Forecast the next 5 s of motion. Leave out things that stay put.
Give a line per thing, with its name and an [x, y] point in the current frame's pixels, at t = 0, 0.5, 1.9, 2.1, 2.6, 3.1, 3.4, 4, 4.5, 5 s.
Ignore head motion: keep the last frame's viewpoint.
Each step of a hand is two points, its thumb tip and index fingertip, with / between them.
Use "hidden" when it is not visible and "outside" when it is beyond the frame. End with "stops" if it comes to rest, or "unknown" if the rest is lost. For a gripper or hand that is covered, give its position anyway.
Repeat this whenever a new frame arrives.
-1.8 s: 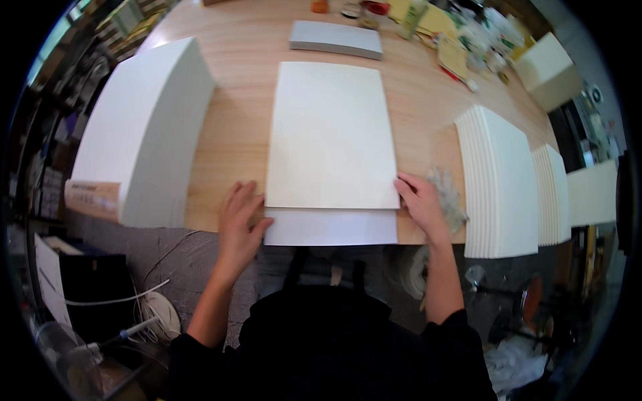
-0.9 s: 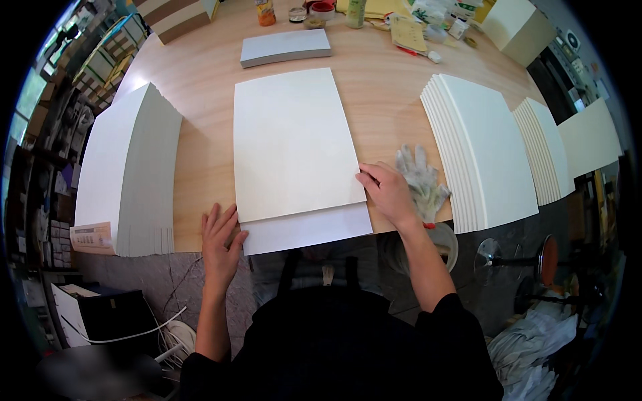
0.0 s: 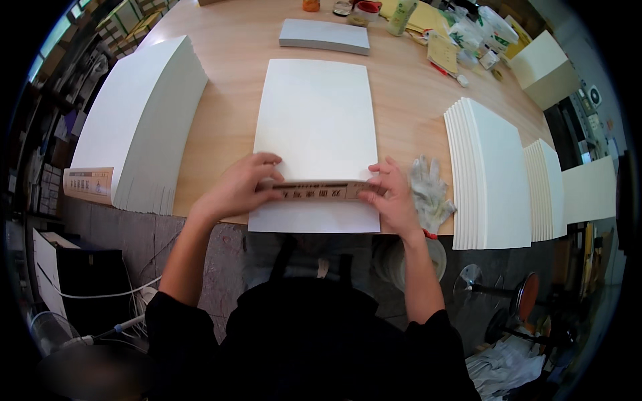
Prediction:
white paper pad: [316, 125] [318, 123] [321, 123] [319, 116] [326, 90] [110, 112] [115, 129] [119, 108] stops
white paper pad: [500, 170] [500, 170] [500, 170] [500, 170] [500, 170] [500, 170] [500, 170] [500, 170] [500, 170] [505, 189]
brown printed label with white back: [316, 191] [320, 187] [325, 184] [329, 183] [321, 120] [91, 185] [92, 188] [85, 184] stops
work glove with red cuff: [429, 195] [429, 195] [427, 185] [431, 180] [430, 187] stops
left hand: [274, 198]/[275, 179] [290, 186]/[286, 167] [326, 175]/[364, 174] [313, 185]/[329, 173] [283, 101]/[283, 98] [87, 184]/[79, 167] [91, 187]/[84, 170] [219, 213]/[217, 185] [283, 179]/[286, 156] [468, 222]/[489, 218]
right hand: [362, 194]/[371, 186] [357, 178]/[372, 178] [419, 207]/[416, 202] [421, 198]/[421, 188] [385, 126]/[372, 126] [163, 83]/[164, 83] [149, 98]/[160, 96] [358, 180]/[363, 159] [331, 198]/[348, 174] [443, 244]/[458, 240]

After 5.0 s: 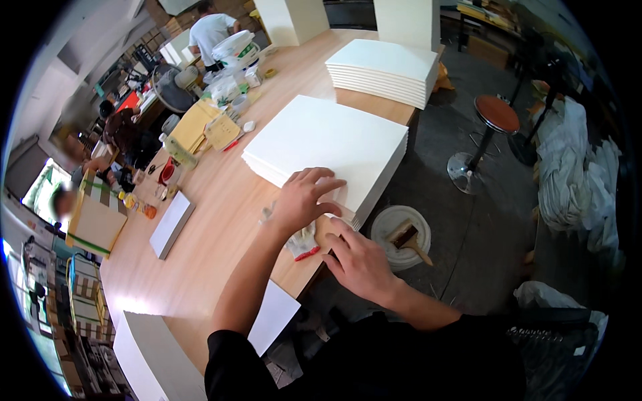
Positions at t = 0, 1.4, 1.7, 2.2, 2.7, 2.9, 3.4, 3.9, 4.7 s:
white paper pad: [329, 148] [248, 229] [222, 275] [223, 280] [220, 284] [223, 284] [223, 283] [214, 287] [218, 282]
left hand: [336, 209]/[342, 185] [188, 267]/[187, 248] [200, 312]/[210, 311] [216, 320]/[222, 323] [249, 355]/[232, 346] [248, 355]/[231, 345] [248, 357]/[231, 347] [275, 343]/[246, 315] [247, 322]/[236, 326]
right hand: [327, 255]/[331, 240] [324, 228]/[312, 214] [267, 257]/[258, 253] [270, 263]/[269, 254] [273, 265]/[274, 263] [275, 268]/[275, 261] [274, 270]/[275, 262] [294, 289]/[280, 265] [270, 284]/[276, 277]

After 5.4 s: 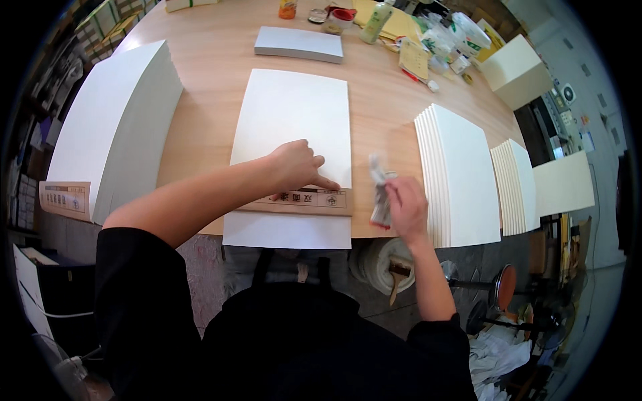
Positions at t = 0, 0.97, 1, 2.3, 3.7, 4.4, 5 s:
white paper pad: [296, 135] [301, 141] [300, 140] [95, 121] [101, 111] stops
white paper pad: [466, 170] [466, 170] [466, 170] [466, 170] [466, 170] [472, 186] [477, 188]
brown printed label with white back: [296, 200] [299, 197] [298, 198] [82, 184] [66, 191] stops
work glove with red cuff: [381, 195] [395, 200] [394, 198] [414, 203] stops
left hand: [276, 194]/[335, 190] [285, 188]/[329, 184] [282, 193]/[321, 183] [68, 200]/[59, 177] [365, 177]/[368, 167] [440, 224]/[459, 221] [462, 219]/[474, 211]
right hand: [385, 193]/[385, 187] [390, 213]/[389, 207] [390, 212]/[389, 205] [118, 114]/[138, 103] [371, 178]/[380, 180] [385, 200]/[392, 198] [424, 238]/[450, 232]

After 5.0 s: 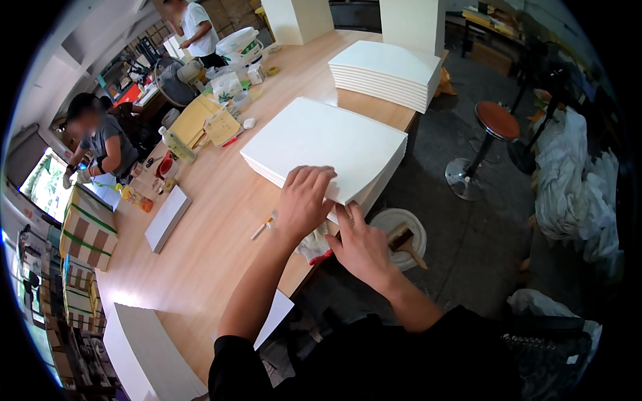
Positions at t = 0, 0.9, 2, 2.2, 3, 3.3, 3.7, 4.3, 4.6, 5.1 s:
white paper pad: [326, 145] [192, 262] [213, 281] [215, 283] [214, 281] [216, 280] [207, 285] [210, 279] [211, 276] [213, 271]
brown printed label with white back: [275, 316] [275, 316] [275, 316] [275, 316] [275, 316] [275, 316] [275, 316] [261, 306] [256, 309] [265, 298]
work glove with red cuff: [315, 244] [315, 244] [315, 244] [315, 244] [315, 244] [315, 244] [315, 244] [315, 244] [315, 244] [281, 250]
left hand: [334, 187]/[331, 172] [164, 305]/[172, 296] [240, 356]/[223, 345] [240, 356]/[222, 343] [239, 357]/[223, 345] [236, 354]/[216, 343] [261, 342]/[237, 316] [236, 324]/[226, 327] [236, 323]/[227, 309] [245, 300]/[266, 274]
right hand: [330, 238]/[341, 207] [257, 252]/[245, 247] [266, 264]/[264, 262] [268, 267]/[265, 262] [269, 272]/[267, 265] [265, 270]/[264, 265] [288, 294]/[271, 275] [263, 285]/[268, 277] [260, 284]/[263, 275] [309, 228]/[307, 225]

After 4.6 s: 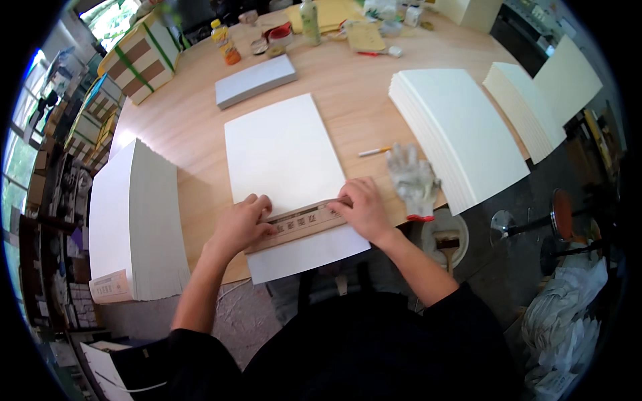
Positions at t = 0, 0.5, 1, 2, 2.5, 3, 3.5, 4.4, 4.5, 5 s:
white paper pad: [286, 165] [282, 162] [283, 162] [271, 165] [199, 145] [113, 242] [111, 218] stops
white paper pad: [463, 132] [463, 132] [463, 132] [463, 132] [463, 132] [463, 132] [463, 132] [485, 135] [488, 132] [468, 111]
brown printed label with white back: [299, 225] [306, 223] [322, 218] [295, 216] [196, 189] [124, 279] [108, 288] stops
work glove with red cuff: [412, 181] [414, 185] [300, 241] [406, 168] [415, 182] stops
left hand: [276, 230]/[275, 209] [299, 211]/[344, 197] [319, 206]/[346, 202] [279, 233]/[285, 216] [138, 204]/[140, 200] [118, 290]/[102, 275] [93, 297]/[84, 281] [453, 179]/[467, 169] [458, 176]/[469, 167] [428, 102]/[428, 92]
right hand: [335, 205]/[346, 198] [417, 183]/[416, 179] [305, 251]/[295, 244] [392, 183]/[393, 172] [264, 141]/[248, 146] [124, 203]/[137, 193] [223, 248]/[213, 238] [432, 224]/[440, 220] [434, 223]/[442, 220] [487, 216]/[465, 206]

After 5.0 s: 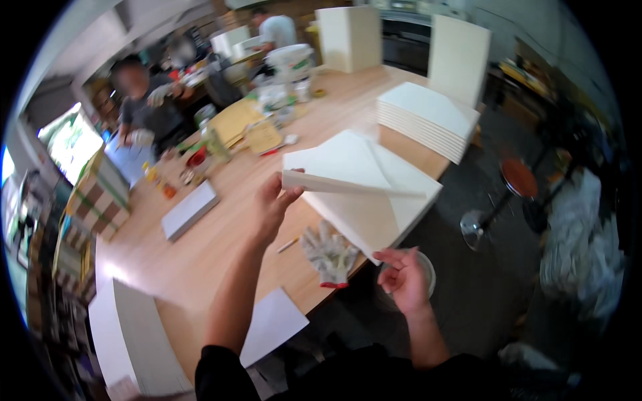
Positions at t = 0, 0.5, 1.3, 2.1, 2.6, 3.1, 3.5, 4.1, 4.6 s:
white paper pad: [346, 172] [223, 256] [240, 276] [229, 285] [235, 284] [225, 284] stops
brown printed label with white back: [271, 326] [271, 326] [271, 326] [271, 326] [271, 326] [269, 330] [260, 319] stops
work glove with red cuff: [329, 255] [329, 255] [329, 255] [329, 255] [329, 255] [329, 255] [329, 255] [329, 255] [305, 289]
left hand: [303, 188]/[303, 178] [176, 289]/[190, 285] [214, 332]/[213, 330] [235, 358]/[220, 344] [238, 354]/[214, 336] [264, 355]/[247, 320] [237, 336]/[226, 331] [248, 319]/[263, 292] [249, 324]/[280, 292]
right hand: [404, 252]/[380, 254] [296, 259]/[283, 247] [291, 273]/[290, 267] [289, 283]/[286, 274] [290, 281]/[286, 273] [308, 323]/[288, 299] [279, 300]/[287, 291] [282, 289]/[288, 282] [312, 284]/[307, 279]

